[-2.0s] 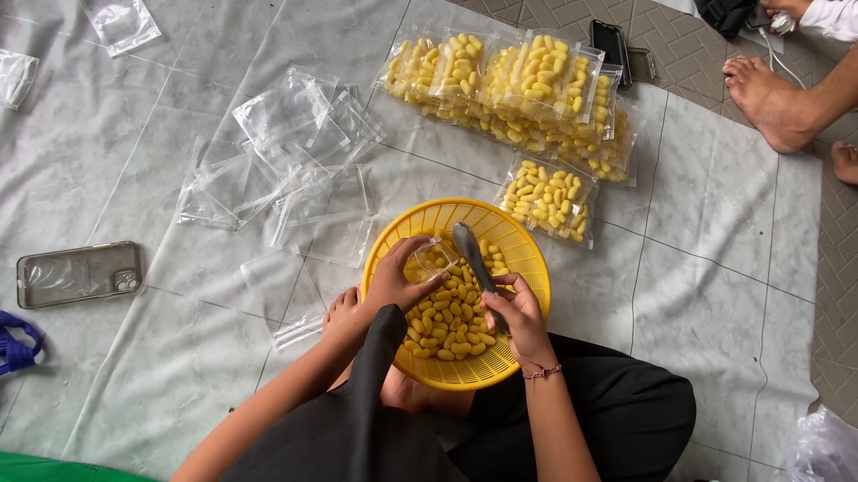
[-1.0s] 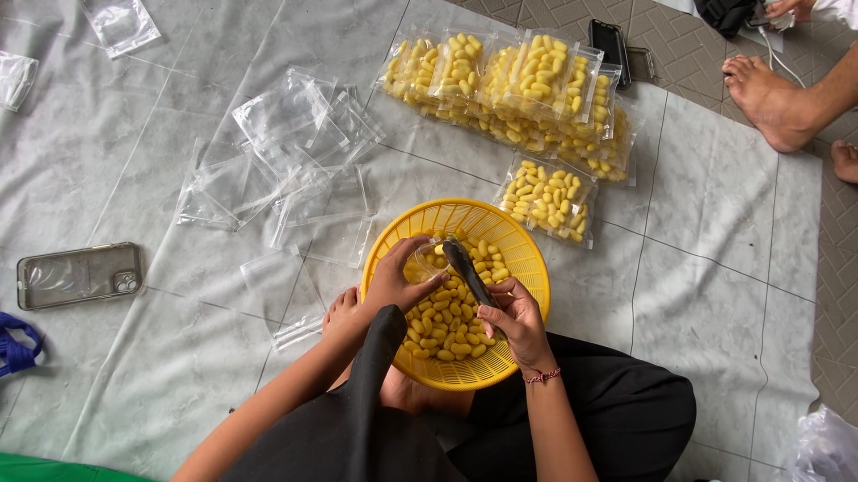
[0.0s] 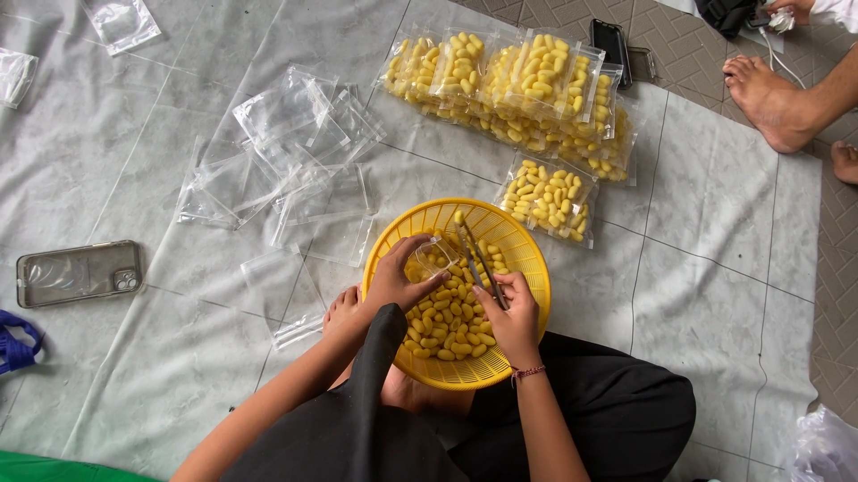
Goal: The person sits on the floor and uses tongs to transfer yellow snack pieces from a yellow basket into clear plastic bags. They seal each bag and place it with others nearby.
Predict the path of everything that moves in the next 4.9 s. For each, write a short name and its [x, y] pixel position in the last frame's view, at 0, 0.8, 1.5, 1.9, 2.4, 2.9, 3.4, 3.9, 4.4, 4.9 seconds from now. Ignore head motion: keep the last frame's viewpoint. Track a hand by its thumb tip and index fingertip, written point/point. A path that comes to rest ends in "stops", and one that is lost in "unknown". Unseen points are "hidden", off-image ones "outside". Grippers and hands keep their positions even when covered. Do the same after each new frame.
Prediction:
metal tongs: [481, 266] [469, 271] [477, 271] [462, 279] [474, 268] [480, 266] [484, 265] [484, 276] [479, 265] [474, 272]
right hand: [476, 290]/[491, 282] [468, 295]/[482, 287] [481, 305]/[487, 286] [461, 308]/[477, 287] [470, 291]/[482, 270] [480, 306]/[490, 276] [480, 298]/[496, 278] [480, 310]/[497, 289] [473, 298]/[483, 283] [473, 310]/[480, 286]

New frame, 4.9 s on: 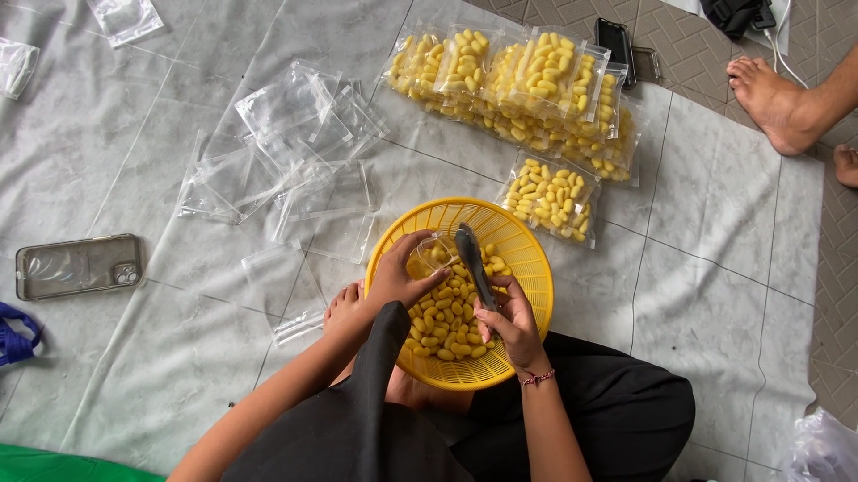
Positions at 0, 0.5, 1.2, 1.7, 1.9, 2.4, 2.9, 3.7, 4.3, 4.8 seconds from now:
metal tongs: [477, 270] [468, 280] [479, 269] [469, 279] [483, 266] [474, 271] [473, 282] [466, 286] [474, 272] [466, 291]
left hand: [448, 272]/[434, 234] [449, 271]/[435, 233] [449, 273]/[434, 236] [450, 272]/[435, 234] [449, 272]/[435, 235] [449, 271]/[434, 234] [451, 272]/[432, 234] [445, 263]/[432, 230] [448, 273]/[430, 231] [447, 270]/[421, 220]

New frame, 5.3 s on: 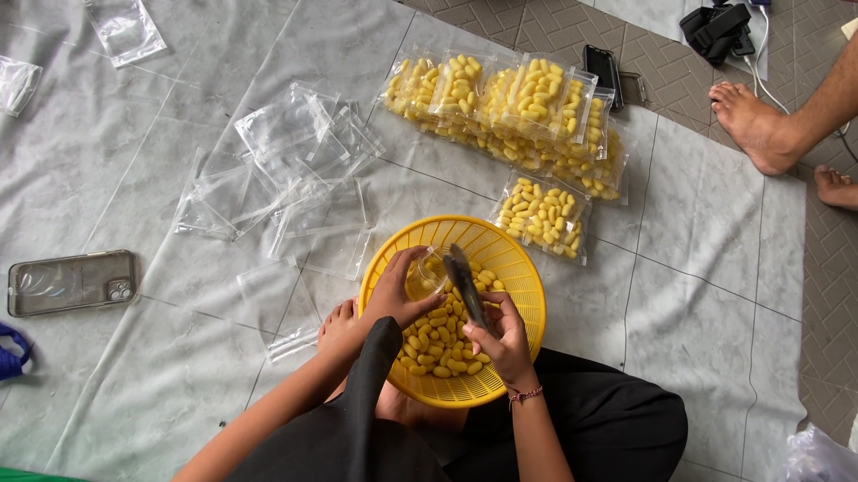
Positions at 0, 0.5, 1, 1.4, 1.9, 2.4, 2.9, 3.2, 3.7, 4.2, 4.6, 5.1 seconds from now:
metal tongs: [468, 289] [465, 287] [473, 298] [472, 292] [471, 287] [473, 291] [484, 291] [484, 294] [480, 286] [481, 276] [478, 275] [476, 281]
clear plastic zip bag: [426, 274] [419, 285] [427, 289] [426, 278] [427, 277] [426, 278] [429, 276] [426, 276] [427, 280] [425, 277] [411, 285] [413, 285]
left hand: [445, 298]/[427, 249] [436, 271]/[450, 260] [457, 326]/[451, 287] [451, 307]/[436, 273] [451, 305]/[442, 270] [450, 305]/[442, 271] [450, 302]/[442, 270] [448, 300]/[439, 269] [449, 305]/[440, 274] [446, 292]/[446, 269] [434, 284]/[429, 252] [430, 274]/[429, 258]
right hand: [465, 327]/[473, 301] [464, 314]/[475, 298] [469, 332]/[482, 305] [471, 321]/[485, 305] [473, 312]/[488, 290] [469, 324]/[477, 300] [481, 327]/[496, 301] [488, 329]/[496, 307] [484, 328]/[491, 297] [490, 316]/[495, 292] [484, 316]/[492, 289] [479, 316]/[490, 291]

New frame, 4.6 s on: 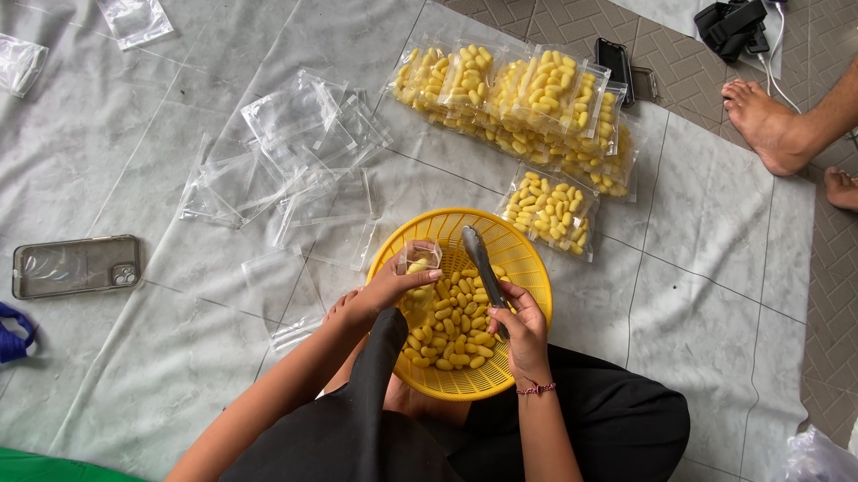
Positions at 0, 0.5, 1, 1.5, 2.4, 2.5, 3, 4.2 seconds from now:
metal tongs: [484, 269] [481, 275] [482, 282] [488, 295] [521, 282] [513, 310] [481, 320] [510, 281]
clear plastic zip bag: [417, 277] [419, 277] [423, 274] [450, 292] [452, 298] [451, 299] [461, 305] [432, 260]
left hand: [440, 277]/[436, 245] [437, 266]/[436, 250] [442, 279]/[442, 239] [469, 318]/[470, 285] [462, 325]/[469, 291] [463, 324]/[472, 288] [471, 332]/[481, 291] [448, 292]/[451, 251]
right hand: [489, 310]/[498, 284] [484, 310]/[496, 285] [478, 312]/[490, 286] [485, 304]/[493, 275] [528, 316]/[534, 282] [534, 346]/[533, 309] [519, 349]/[490, 312] [512, 312]/[518, 280]

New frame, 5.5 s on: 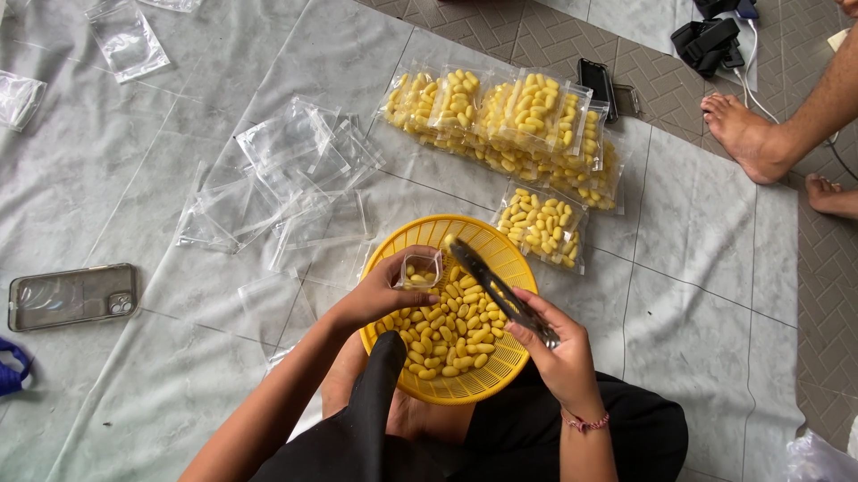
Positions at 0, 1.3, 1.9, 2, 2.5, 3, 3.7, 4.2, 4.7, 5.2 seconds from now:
metal tongs: [503, 293] [465, 339] stops
clear plastic zip bag: [420, 273] [446, 295] [450, 296] [450, 297] [456, 293] [467, 285] [466, 279] [458, 272] [461, 268] [466, 263]
left hand: [437, 299]/[443, 260] [471, 293]/[464, 285] [471, 294]/[466, 290] [472, 294]/[464, 290] [482, 300]/[469, 280] [483, 287]/[485, 285] [476, 308]/[483, 277] [476, 315]/[476, 281] [473, 304]/[476, 283] [472, 315]/[477, 271]
right hand: [508, 330]/[513, 292] [470, 286]/[472, 289] [471, 289]/[473, 291] [471, 289]/[473, 289] [468, 300]/[471, 288] [470, 299]/[474, 295] [487, 308]/[488, 296] [475, 316]/[483, 300] [473, 318]/[475, 301] [483, 305]/[484, 295]

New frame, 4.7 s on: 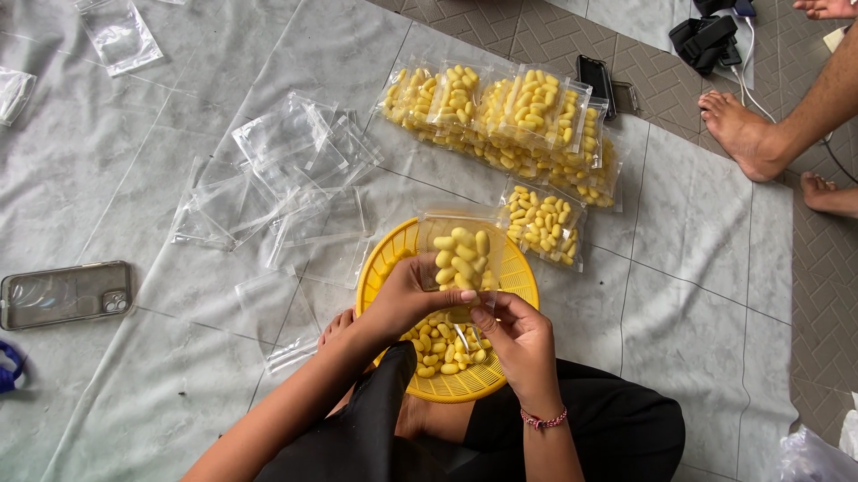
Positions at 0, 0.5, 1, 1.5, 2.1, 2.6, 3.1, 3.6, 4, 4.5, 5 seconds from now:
metal tongs: [464, 333] [464, 333] [464, 333] [464, 333] [464, 333] [464, 333] [464, 333] [464, 333] [464, 333] [464, 333] [483, 314]
clear plastic zip bag: [461, 262] [465, 258] [465, 277] [473, 270] [469, 267] [468, 269] [480, 285] [492, 283] [502, 268] [530, 223] [506, 212]
left hand: [474, 299]/[477, 278] [473, 310]/[477, 266] [489, 321]/[474, 308] [484, 315]/[484, 295] [478, 293]/[474, 285] [471, 296]/[476, 277] [476, 297]/[468, 295] [497, 330]/[490, 313] [461, 284]/[461, 269] [374, 236]/[374, 227] [355, 314]/[334, 255]
right hand: [473, 313]/[475, 296] [483, 300]/[484, 289] [465, 306]/[470, 301] [473, 302]/[477, 306] [468, 301]/[467, 307] [467, 307]/[465, 297] [478, 310]/[470, 302] [499, 288]/[502, 315] [525, 297]/[525, 290] [539, 245]/[548, 249] [475, 329]/[488, 304]

